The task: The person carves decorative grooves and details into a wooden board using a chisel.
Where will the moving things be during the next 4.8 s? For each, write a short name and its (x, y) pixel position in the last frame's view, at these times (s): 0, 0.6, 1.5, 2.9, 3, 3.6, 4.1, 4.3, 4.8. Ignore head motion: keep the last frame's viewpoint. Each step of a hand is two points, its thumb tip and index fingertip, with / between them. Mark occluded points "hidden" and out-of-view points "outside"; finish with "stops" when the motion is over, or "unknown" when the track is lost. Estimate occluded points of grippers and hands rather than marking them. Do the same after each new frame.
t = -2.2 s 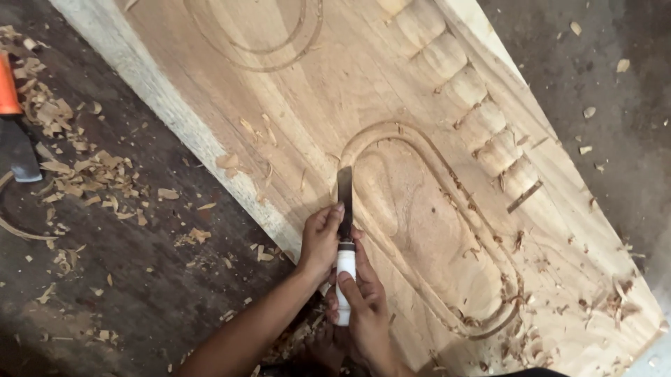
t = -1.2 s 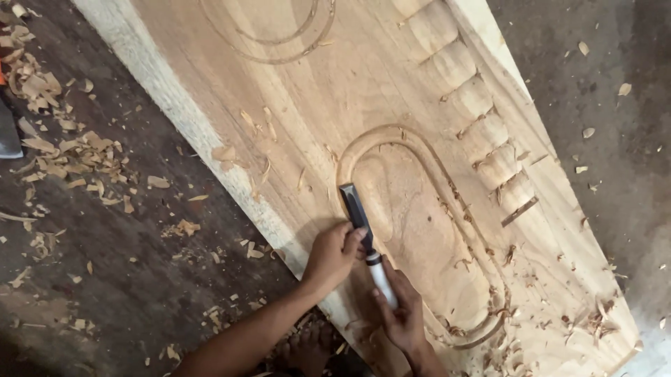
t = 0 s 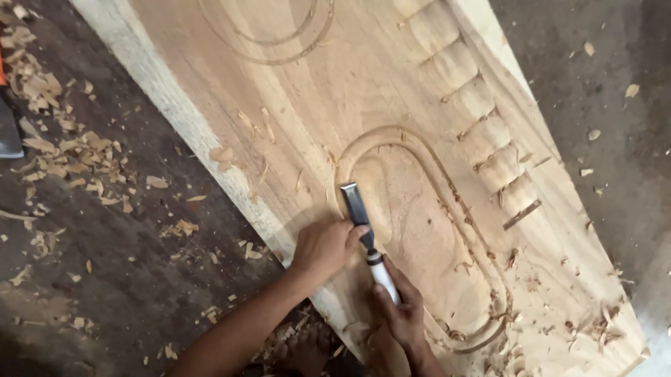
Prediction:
white-handled chisel: (372, 252) (369, 246) (364, 235) (364, 245) (365, 243) (385, 201) (361, 244) (360, 243) (376, 239)
left hand: (364, 229)/(353, 241) (364, 220)/(348, 234) (359, 209)/(349, 220) (355, 210)/(349, 224) (356, 211)/(351, 223) (382, 168)/(380, 180) (357, 218)/(343, 234) (355, 216)/(344, 234) (354, 211)/(350, 209)
right hand: (379, 284)/(387, 258) (374, 276)/(382, 251) (368, 269)/(377, 242) (367, 277)/(378, 249) (367, 277)/(378, 250) (373, 245)/(393, 217) (363, 280)/(374, 251) (360, 281)/(373, 253) (374, 277)/(378, 253)

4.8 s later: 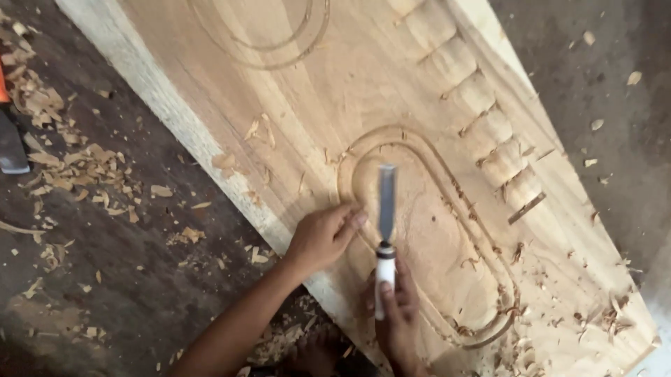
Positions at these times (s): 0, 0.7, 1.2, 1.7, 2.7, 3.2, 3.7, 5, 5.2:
white-handled chisel: (385, 246) (347, 271) (356, 249) (348, 263) (350, 246) (344, 259) (342, 251) (369, 257) (366, 254)
left hand: (361, 219)/(358, 217) (340, 230)/(354, 234) (350, 212)/(362, 220) (343, 222)/(353, 235) (345, 205)/(355, 218) (344, 219)/(353, 228) (337, 208)/(350, 219) (358, 228)/(359, 238) (357, 231)/(345, 244)
right hand: (384, 285)/(387, 260) (357, 296)/(360, 261) (366, 283)/(368, 245) (356, 288)/(360, 254) (359, 270)/(360, 235) (359, 281)/(356, 247) (348, 273)/(352, 238) (365, 296)/(381, 258) (367, 292)/(380, 260)

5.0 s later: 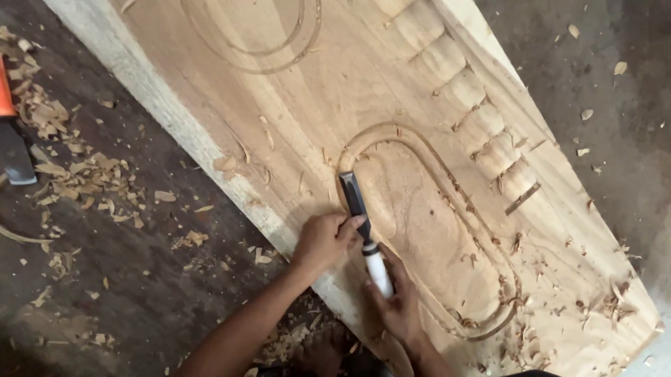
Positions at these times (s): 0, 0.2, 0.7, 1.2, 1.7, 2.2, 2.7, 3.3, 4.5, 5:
white-handled chisel: (369, 245) (367, 243) (364, 237) (360, 231) (357, 236) (354, 240) (386, 247) (394, 245) (364, 85) (360, 86)
left hand: (356, 217)/(359, 228) (356, 221)/(345, 235) (350, 208)/(350, 219) (349, 201)/(349, 215) (345, 200)/(344, 218) (345, 203)/(340, 222) (354, 199)/(350, 209) (303, 147)/(338, 118) (380, 81)/(377, 81) (376, 85)/(373, 82)
right hand: (368, 283)/(382, 245) (370, 280)/(380, 248) (366, 277)/(376, 245) (361, 272)/(373, 239) (356, 276)/(368, 243) (355, 281)/(367, 247) (380, 280)/(396, 250) (385, 278)/(388, 253) (339, 140)/(347, 132) (340, 140)/(348, 133)

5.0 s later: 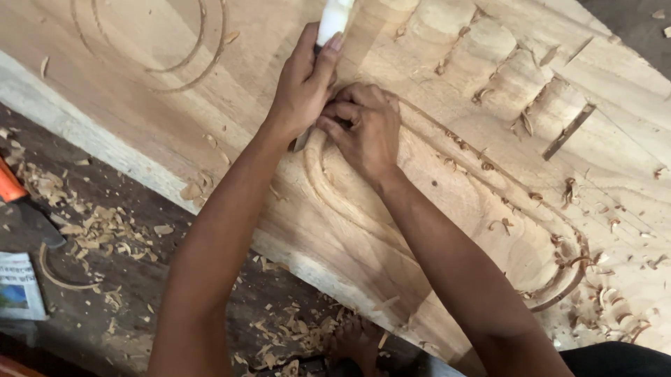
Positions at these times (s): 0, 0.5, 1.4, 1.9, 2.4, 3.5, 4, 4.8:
white-handled chisel: (320, 52) (323, 54) (296, 79) (265, 66) (314, 70) (289, 96) (281, 102) (274, 120)
left hand: (337, 42)/(340, 37) (336, 51)/(336, 44) (305, 72)/(308, 67) (269, 44)/(273, 31) (324, 58)/(326, 49) (301, 82)/(299, 76) (292, 90)/(290, 82) (285, 107)/(282, 101)
right hand: (319, 126)/(326, 115) (320, 129)/(323, 116) (314, 153)/(314, 138) (337, 172)/(328, 180) (314, 148)/(323, 134) (312, 164)/(314, 153) (311, 169)/(313, 159) (313, 178)/(312, 169)

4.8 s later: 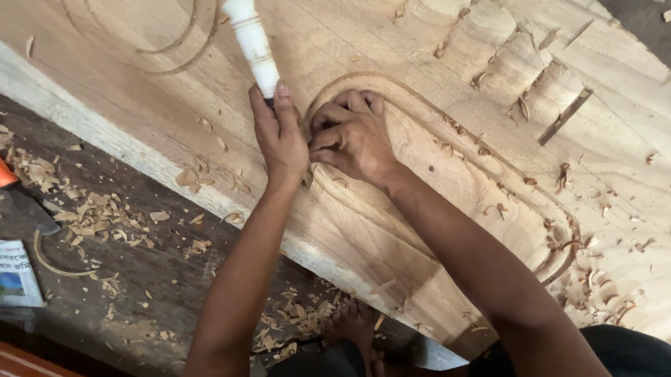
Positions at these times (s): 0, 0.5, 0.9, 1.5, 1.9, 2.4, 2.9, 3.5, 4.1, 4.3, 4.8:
white-handled chisel: (273, 101) (264, 108) (261, 122) (169, 128) (231, 114) (286, 76) (273, 82) (271, 93) (222, 103) (203, 123) (220, 137)
left hand: (284, 86)/(281, 80) (273, 94)/(272, 88) (268, 111)/(264, 101) (161, 127)/(169, 106) (228, 105)/(243, 90) (293, 61)/(296, 55) (283, 69)/(284, 59) (281, 82)/(283, 77) (226, 96)/(229, 84) (203, 114)/(210, 99) (226, 129)/(233, 117)
right hand: (313, 162)/(313, 153) (315, 168)/(312, 157) (318, 177)/(313, 165) (328, 183)/(315, 170) (366, 212)/(360, 211) (312, 150)/(316, 137) (311, 158)/(312, 146) (313, 164)/(314, 153) (325, 160)/(316, 154) (332, 179)/(317, 171) (335, 181)/(329, 181)

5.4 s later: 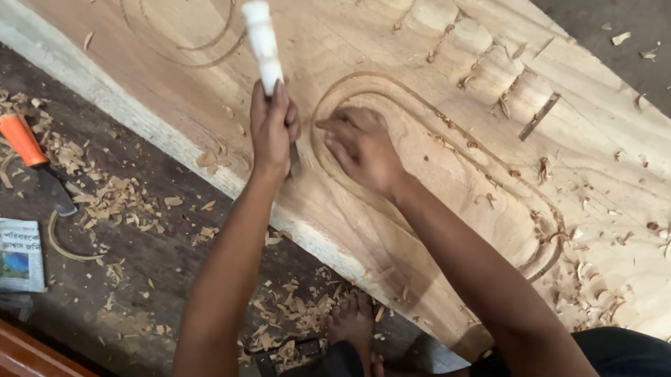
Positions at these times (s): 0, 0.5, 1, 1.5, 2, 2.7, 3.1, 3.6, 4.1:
white-handled chisel: (275, 96) (319, 58) (319, 58) (309, 72) (303, 80) (292, 99) (225, 109) (247, 124) (211, 156)
left hand: (280, 86)/(287, 87) (331, 45)/(332, 47) (333, 48)/(330, 49) (320, 58)/(321, 57) (313, 68)/(314, 66) (302, 87)/(301, 85) (223, 106)/(232, 93) (255, 113)/(257, 105) (220, 147)/(223, 139)
right hand: (328, 142)/(320, 126) (318, 126)/(328, 114) (322, 129)/(330, 120) (320, 136)/(326, 126) (320, 142)/(326, 133) (322, 154)/(324, 146) (334, 145)/(320, 138) (346, 182)/(337, 175) (365, 87)/(360, 81)

